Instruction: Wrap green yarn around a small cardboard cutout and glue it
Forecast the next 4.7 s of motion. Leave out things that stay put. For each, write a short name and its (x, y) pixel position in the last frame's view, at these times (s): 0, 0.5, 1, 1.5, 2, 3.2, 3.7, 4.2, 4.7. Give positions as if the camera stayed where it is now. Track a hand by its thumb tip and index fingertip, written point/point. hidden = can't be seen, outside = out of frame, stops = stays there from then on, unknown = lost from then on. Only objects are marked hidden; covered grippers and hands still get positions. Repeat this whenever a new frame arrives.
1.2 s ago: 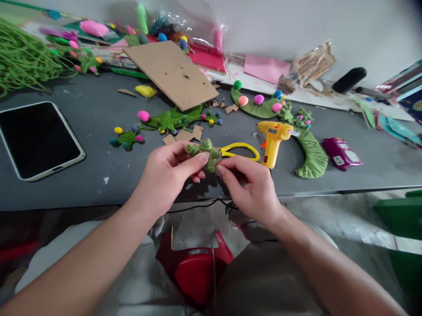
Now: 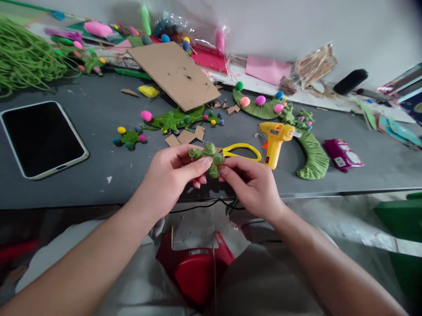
left hand: (214, 162)/(211, 161) (216, 168)/(212, 166) (211, 156)/(205, 157) (215, 172)/(213, 170) (212, 162)/(206, 160) (214, 161)/(208, 161) (212, 158)/(205, 159) (216, 170)/(213, 168) (216, 161)/(210, 163)
right hand: (222, 170)/(218, 173) (230, 159)/(224, 162) (223, 169)/(219, 171) (230, 165)/(219, 164) (225, 173)/(219, 178) (228, 173)/(220, 177) (225, 173)/(216, 180) (229, 164)/(224, 170) (224, 176)/(217, 182)

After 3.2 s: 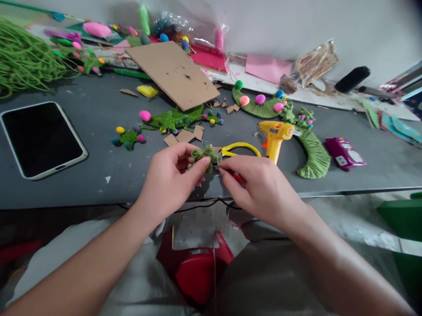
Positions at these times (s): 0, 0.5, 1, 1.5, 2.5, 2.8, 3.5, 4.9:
small cardboard star wrapped in green yarn: (207, 155) (204, 153) (209, 163) (208, 155) (216, 172) (215, 172) (212, 160) (211, 170)
left hand: (212, 161)/(206, 161) (210, 158)/(204, 159) (215, 169)/(211, 167) (214, 160)/(208, 162) (217, 176)/(216, 163) (212, 166)/(210, 160) (219, 175)/(214, 165) (216, 173)/(217, 167)
right hand: (226, 172)/(218, 177) (223, 173)/(214, 180) (228, 163)/(222, 169) (223, 175)/(216, 182) (230, 178)/(224, 167) (231, 176)/(225, 173) (228, 172)/(224, 171) (223, 159)/(214, 160)

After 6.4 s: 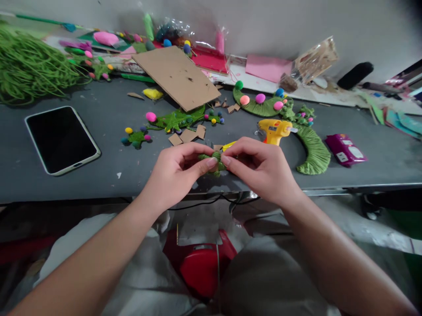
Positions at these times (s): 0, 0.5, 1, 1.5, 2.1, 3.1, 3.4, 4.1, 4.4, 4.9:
small cardboard star wrapped in green yarn: (214, 162) (215, 166) (172, 127) (171, 121) (163, 122) (172, 132) (170, 133) (170, 131) (172, 132) (174, 134)
left hand: (221, 162)/(216, 156) (217, 165)/(217, 163) (169, 126)/(170, 123) (170, 121)/(171, 122) (159, 120)/(163, 122) (171, 131)/(172, 133) (168, 131)/(172, 133) (164, 127)/(165, 128) (167, 129)/(169, 131) (172, 132)/(173, 133)
right hand: (224, 160)/(222, 162) (222, 165)/(222, 167) (233, 151)/(232, 156) (243, 164)/(237, 156) (244, 169)/(245, 160) (236, 158)/(244, 151) stops

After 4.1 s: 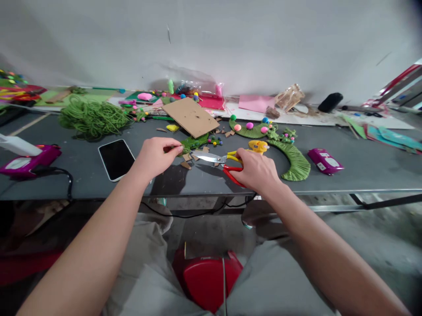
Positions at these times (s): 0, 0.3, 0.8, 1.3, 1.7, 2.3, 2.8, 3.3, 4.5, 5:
small cardboard star wrapped in green yarn: (185, 151) (187, 152) (188, 153) (188, 154) (196, 158) (215, 169) (220, 168) (221, 173) (217, 170) (217, 171)
scissors with red and yellow handles: (222, 161) (222, 160) (222, 160) (226, 159) (229, 160) (221, 164) (224, 170) stops
left hand: (182, 149)/(182, 150) (184, 150)/(184, 151) (187, 151)/(187, 152) (187, 152)/(187, 154) (195, 156)/(195, 153) (215, 167)/(215, 164) (220, 166)/(220, 164) (221, 168)/(216, 164) (215, 172)/(220, 166) (218, 171)/(219, 167)
right hand: (231, 167)/(238, 162) (231, 167)/(238, 163) (233, 169)/(238, 164) (235, 166)/(241, 163) (235, 166)/(242, 163) (226, 169)/(230, 168) (222, 167)/(223, 167) (223, 172)/(224, 173) (219, 168)/(218, 171) (221, 169)/(220, 170)

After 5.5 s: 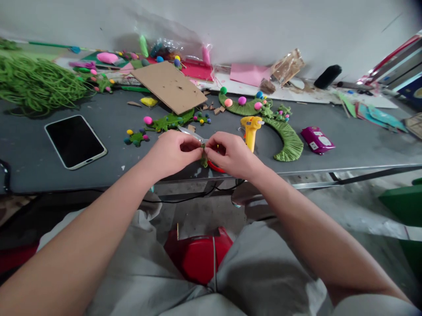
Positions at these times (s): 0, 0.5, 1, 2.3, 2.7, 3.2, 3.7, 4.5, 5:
small cardboard star wrapped in green yarn: (204, 156) (206, 153) (207, 146) (204, 146) (204, 147) (204, 148) (203, 148) (203, 145) (210, 150)
yellow hot glue gun: (251, 126) (251, 126) (249, 123) (240, 137) (240, 137) (241, 136) (256, 127) stops
left hand: (204, 152)/(205, 152) (201, 150)/(202, 148) (202, 145)/(203, 144) (200, 143)/(200, 142) (199, 143)/(200, 141) (200, 144)/(201, 143) (201, 146)/(201, 146) (200, 144)/(199, 144) (209, 147)/(209, 148)
right hand: (209, 151)/(210, 155) (234, 147)/(254, 162) (242, 135)/(245, 135) (228, 147)/(226, 149) (228, 147)/(230, 154) (229, 147)/(223, 140) (244, 134)/(248, 137) (251, 147)/(265, 148) (212, 150)/(217, 156)

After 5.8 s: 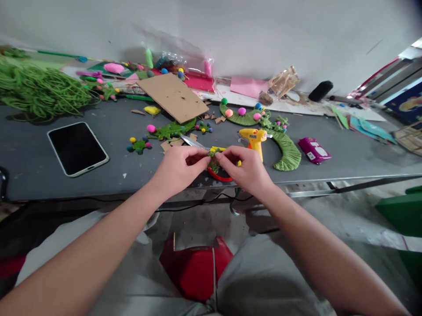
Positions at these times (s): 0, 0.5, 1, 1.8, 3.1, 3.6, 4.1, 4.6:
right hand: (217, 155)/(220, 165) (214, 159)/(218, 167) (213, 158)/(218, 169) (214, 158)/(219, 167) (214, 156)/(222, 166) (221, 150)/(223, 151) (215, 154)/(218, 157) (214, 156)/(219, 158)

